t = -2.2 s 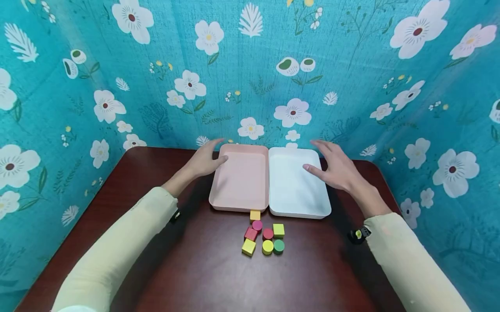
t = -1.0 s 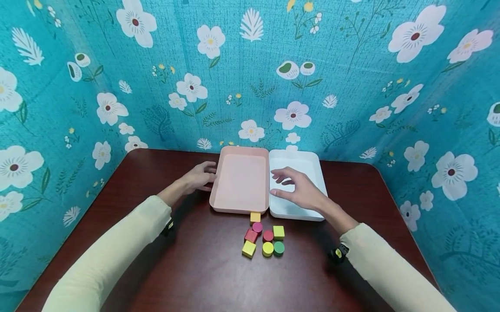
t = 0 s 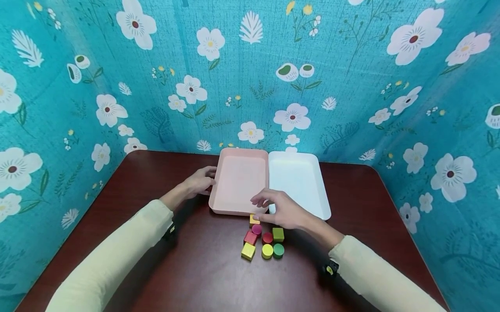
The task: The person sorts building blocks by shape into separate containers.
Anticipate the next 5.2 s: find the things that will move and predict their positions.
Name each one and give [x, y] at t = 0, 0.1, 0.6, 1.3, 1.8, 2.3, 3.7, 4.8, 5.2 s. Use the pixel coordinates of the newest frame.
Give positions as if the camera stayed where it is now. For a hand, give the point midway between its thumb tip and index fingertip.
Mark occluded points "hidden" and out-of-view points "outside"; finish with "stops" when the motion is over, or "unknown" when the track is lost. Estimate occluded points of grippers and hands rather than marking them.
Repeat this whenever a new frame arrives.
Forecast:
red cube block: [250, 238] [250, 238] [250, 238] [250, 238] [250, 238] [249, 238] [246, 232] [248, 214] [252, 205]
right hand: [257, 211] [256, 213] [253, 223] [251, 230] [252, 235] [251, 239] [250, 233] [251, 215] [256, 206]

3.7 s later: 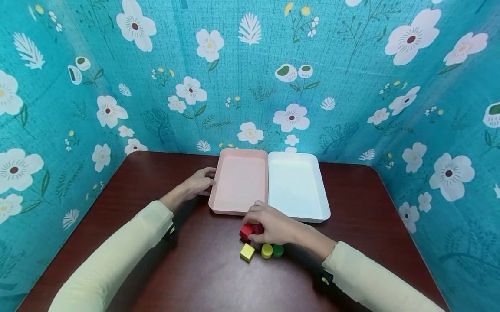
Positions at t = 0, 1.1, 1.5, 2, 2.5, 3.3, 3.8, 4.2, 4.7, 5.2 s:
red cube block: [246, 232] [247, 214] [252, 205] [256, 197] [258, 192] [255, 190] [255, 194] stops
right hand: [250, 233] [250, 215] [255, 205] [259, 199] [262, 191] [259, 190] [258, 193] stops

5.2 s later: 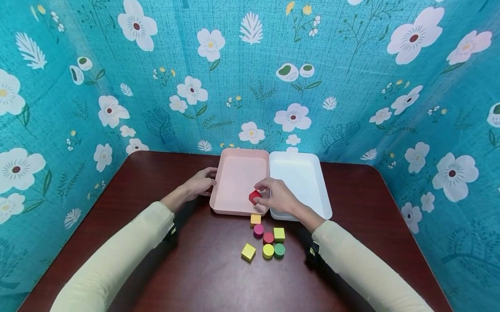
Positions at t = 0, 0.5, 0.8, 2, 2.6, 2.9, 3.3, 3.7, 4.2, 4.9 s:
right hand: [259, 195] [258, 195] [256, 198] [253, 215] [246, 231] [245, 235] [245, 240] [246, 245] [247, 250] [247, 253]

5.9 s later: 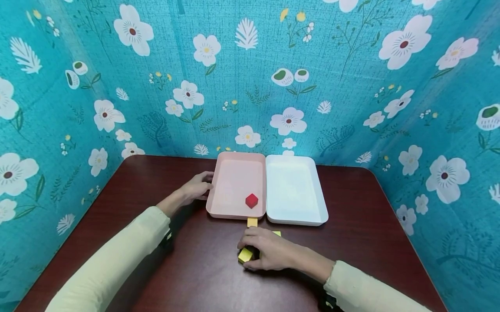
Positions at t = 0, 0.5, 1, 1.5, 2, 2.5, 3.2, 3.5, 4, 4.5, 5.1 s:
yellow cube block: [245, 256] [246, 256] [241, 249] [241, 230] [245, 212] [249, 202] [251, 197] [251, 198] [254, 193] [253, 189] [252, 184]
right hand: [245, 260] [245, 260] [242, 252] [242, 232] [247, 213] [252, 202] [254, 197] [255, 197] [257, 193] [257, 188] [255, 183]

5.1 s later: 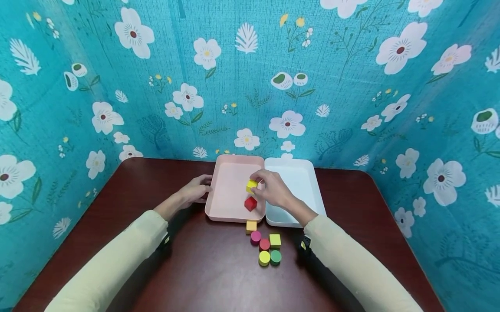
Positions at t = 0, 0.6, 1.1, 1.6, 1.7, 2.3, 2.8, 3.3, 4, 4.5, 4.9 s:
right hand: [254, 185] [254, 184] [255, 186] [253, 189] [253, 190] [253, 189] [254, 192] [256, 206] [260, 215] [259, 219] [259, 224]

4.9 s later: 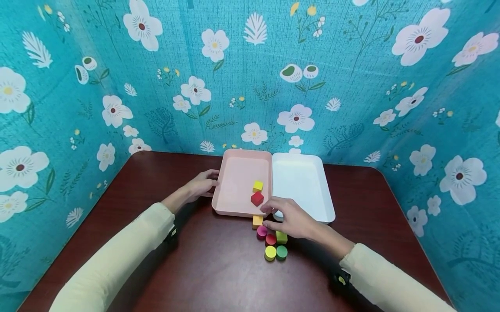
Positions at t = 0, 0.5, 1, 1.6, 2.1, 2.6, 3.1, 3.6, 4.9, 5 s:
yellow-green cube block: [281, 237] [281, 237] [281, 237] [281, 237] [282, 236] [282, 235] [277, 225] [272, 216] [254, 188] [251, 187]
right hand: [266, 219] [266, 222] [277, 228] [283, 233] [284, 238] [283, 237] [279, 226] [274, 216] [256, 187] [254, 186]

